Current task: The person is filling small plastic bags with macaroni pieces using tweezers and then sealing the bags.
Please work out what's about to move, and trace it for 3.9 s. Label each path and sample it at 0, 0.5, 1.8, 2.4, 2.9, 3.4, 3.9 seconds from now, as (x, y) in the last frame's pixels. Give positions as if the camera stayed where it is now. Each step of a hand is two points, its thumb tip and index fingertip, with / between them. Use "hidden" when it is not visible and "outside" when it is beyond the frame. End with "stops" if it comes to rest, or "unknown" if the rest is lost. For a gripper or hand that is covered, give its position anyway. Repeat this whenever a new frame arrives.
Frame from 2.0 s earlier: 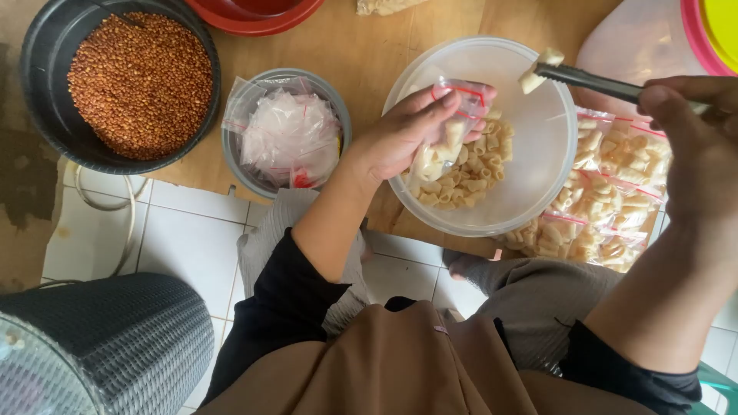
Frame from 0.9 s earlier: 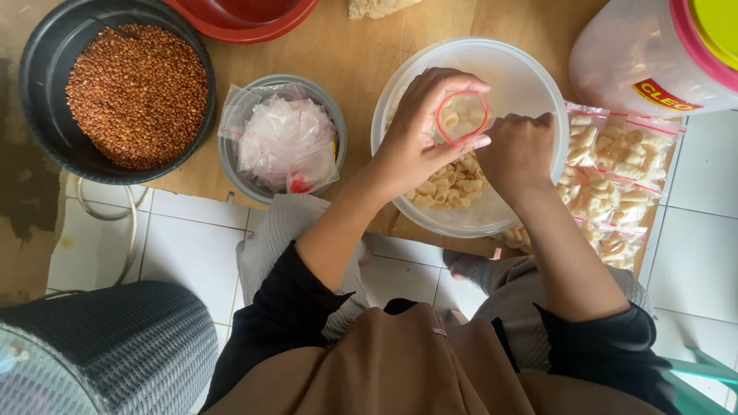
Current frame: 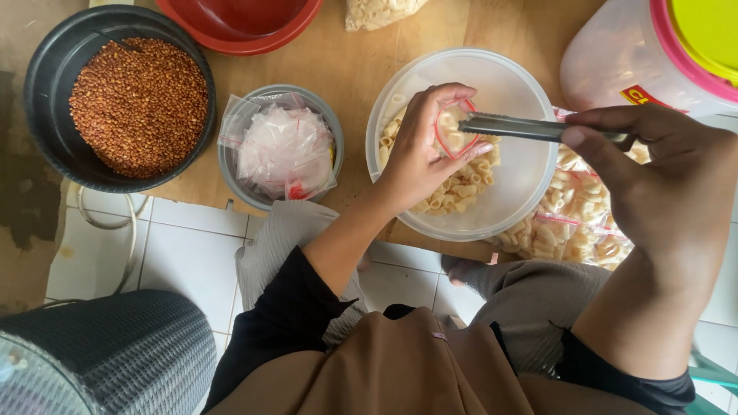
metal tongs: (536, 129) (513, 150) hidden (542, 102) (534, 137) (537, 149) (518, 137)
small clear zip bag with red seal: (455, 130) (467, 145) (430, 138) (427, 125) (462, 130) stops
left hand: (489, 148)/(470, 95) (481, 154)/(483, 115) (429, 105)/(459, 90) (452, 121)/(454, 88) (489, 144)/(480, 101) (478, 137)/(469, 95) (484, 141)/(470, 99)
right hand: (569, 126)/(580, 115) (524, 149)/(531, 150) (459, 140)/(458, 148) (562, 105)/(566, 91) (555, 133)/(564, 123) (552, 148)/(565, 145) (530, 137)/(544, 138)

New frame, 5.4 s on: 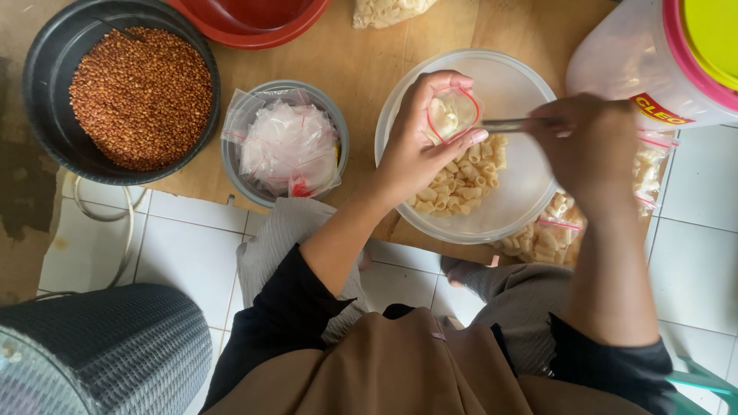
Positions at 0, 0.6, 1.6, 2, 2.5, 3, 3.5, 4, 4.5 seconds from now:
metal tongs: (517, 124) (551, 137) (521, 158) (631, 135) (550, 199) (549, 194) (539, 195) (517, 201) (517, 201)
small clear zip bag with red seal: (451, 118) (468, 130) (467, 131) (458, 123) (455, 147) (455, 142) (457, 139) (468, 162) (475, 158)
left hand: (482, 133)/(467, 87) (495, 142)/(483, 102) (489, 139)/(479, 102) (484, 132)/(476, 88) (453, 113)/(458, 104) (457, 105)/(462, 102) (445, 98)/(451, 96) (477, 115)/(488, 106) (485, 143)/(482, 127)
right hand: (524, 119)/(529, 116) (560, 145)/(581, 130) (519, 156)/(534, 154) (657, 151)/(680, 128) (585, 198)/(555, 191) (571, 188)/(558, 184) (557, 199)/(548, 194) (484, 150)/(496, 144) (488, 134)/(492, 132)

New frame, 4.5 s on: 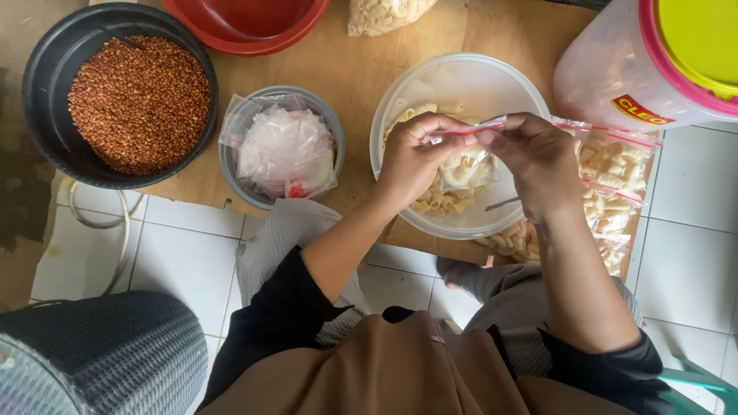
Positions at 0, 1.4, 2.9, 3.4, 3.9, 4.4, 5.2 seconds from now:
small clear zip bag with red seal: (466, 156) (472, 152) (484, 162) (608, 218) (702, 248) (563, 215) (584, 207)
left hand: (475, 141)/(472, 125) (465, 121)/(466, 119) (482, 137)/(477, 131) (634, 203)/(618, 204) (693, 216)/(697, 204) (545, 219)/(533, 202) (548, 263)/(549, 249)
right hand: (477, 132)/(482, 130) (482, 134)/(490, 130) (509, 144)/(517, 140) (631, 195)/(650, 190) outside/(724, 209) (570, 196)/(579, 184) (646, 139)/(662, 132)

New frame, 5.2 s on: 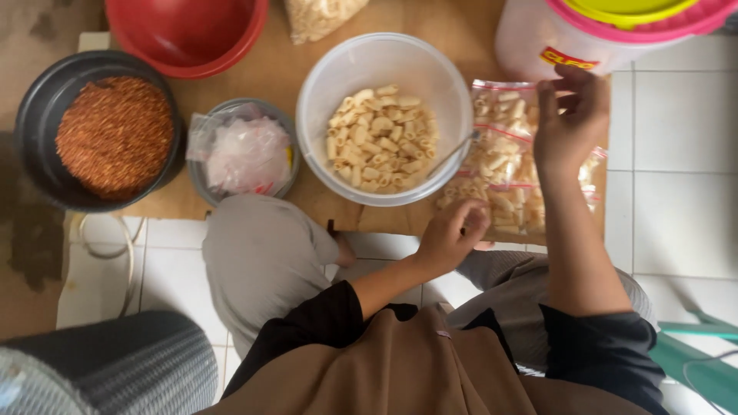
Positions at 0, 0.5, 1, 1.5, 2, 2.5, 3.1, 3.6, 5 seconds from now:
metal tongs: (452, 153) (452, 153) (452, 153) (452, 153) (452, 153) (452, 153) (452, 153) (452, 153) (397, 141)
small clear zip bag with red seal: hidden hidden hidden (285, 143) (362, 131) (367, 121) (372, 113) (372, 114) (319, 92)
left hand: (486, 220)/(489, 207) (289, 153)/(282, 153) (261, 183)/(263, 182) (291, 148)/(296, 143) (356, 104)/(354, 95) (367, 107)/(355, 110) (398, 142)/(348, 60) (394, 139)/(359, 74) (336, 96)/(319, 59)
right hand: (550, 82)/(559, 72) (377, 130)/(370, 120) (369, 137)/(365, 124) (331, 136)/(327, 93) (390, 109)/(386, 98) (378, 114)/(381, 111) (387, 111)/(391, 107) (389, 106)/(398, 107) (402, 149)/(391, 146)

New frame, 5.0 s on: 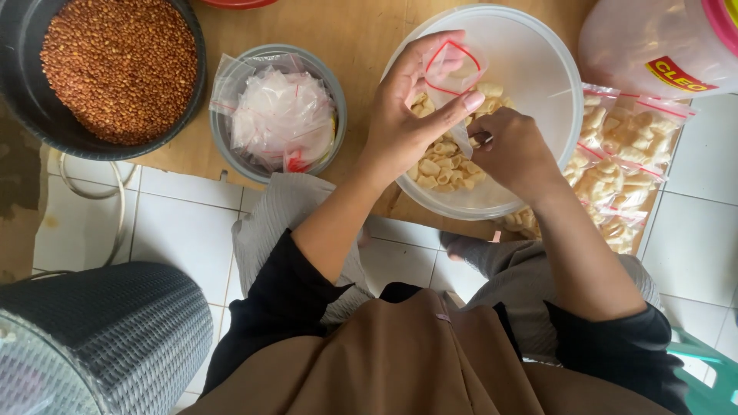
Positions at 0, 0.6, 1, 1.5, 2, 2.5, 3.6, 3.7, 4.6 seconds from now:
metal tongs: (482, 141) (481, 135) (547, 95) (550, 109) (521, 117) (532, 140) (590, 101) (559, 102) (469, 154)
small clear zip bag with red seal: (453, 86) (452, 86) (456, 76) (474, 96) (487, 115) (462, 87) (472, 93) (476, 96) (465, 91)
left hand: (478, 98)/(463, 42) (478, 97)/(462, 43) (482, 97)/(461, 31) (485, 112)/(487, 62) (501, 128)/(499, 88) (486, 98)/(462, 39) (490, 111)/(484, 50) (494, 115)/(488, 58) (486, 107)/(470, 49)
right hand: (484, 150)/(471, 143) (487, 137)/(483, 130) (551, 105)/(566, 78) (550, 123)/(568, 95) (517, 111)/(517, 113) (541, 147)/(532, 126) (606, 120)/(639, 89) (576, 113)/(600, 95) (489, 149)/(491, 152)

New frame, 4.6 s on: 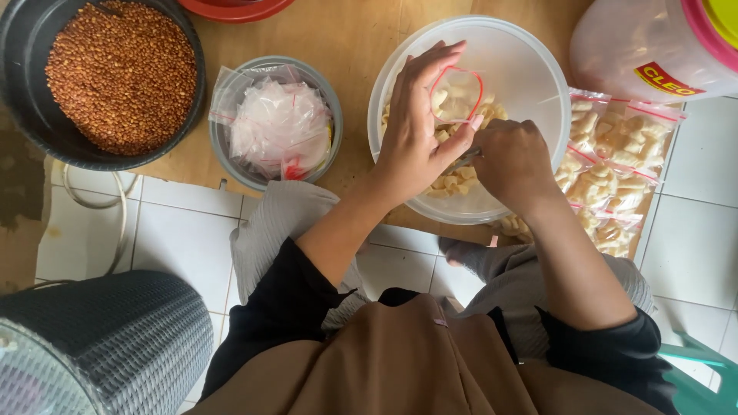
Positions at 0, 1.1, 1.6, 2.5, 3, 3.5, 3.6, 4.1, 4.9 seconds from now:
metal tongs: (464, 160) (483, 110) (492, 112) (485, 158) (617, 86) (587, 98) (540, 128) (491, 155) (571, 87)
small clear zip bag with red seal: (455, 99) (475, 115) (475, 118) (432, 103) (460, 96) (464, 98) (464, 97) (457, 93) (443, 80)
left hand: (477, 115)/(459, 59) (489, 132)/(484, 86) (493, 132)/(486, 90) (426, 80)/(456, 44) (480, 121)/(475, 63) (480, 120)/(476, 64) (480, 119)/(477, 64) (474, 113)/(469, 56) (463, 100)/(448, 37)
right hand: (484, 155)/(486, 158) (511, 118)/(494, 110) (513, 113)/(504, 112) (521, 152)/(494, 153) (631, 101)/(660, 70) (597, 114)/(608, 80) (550, 133)/(549, 114) (521, 138)/(511, 152) (582, 102)/(592, 74)

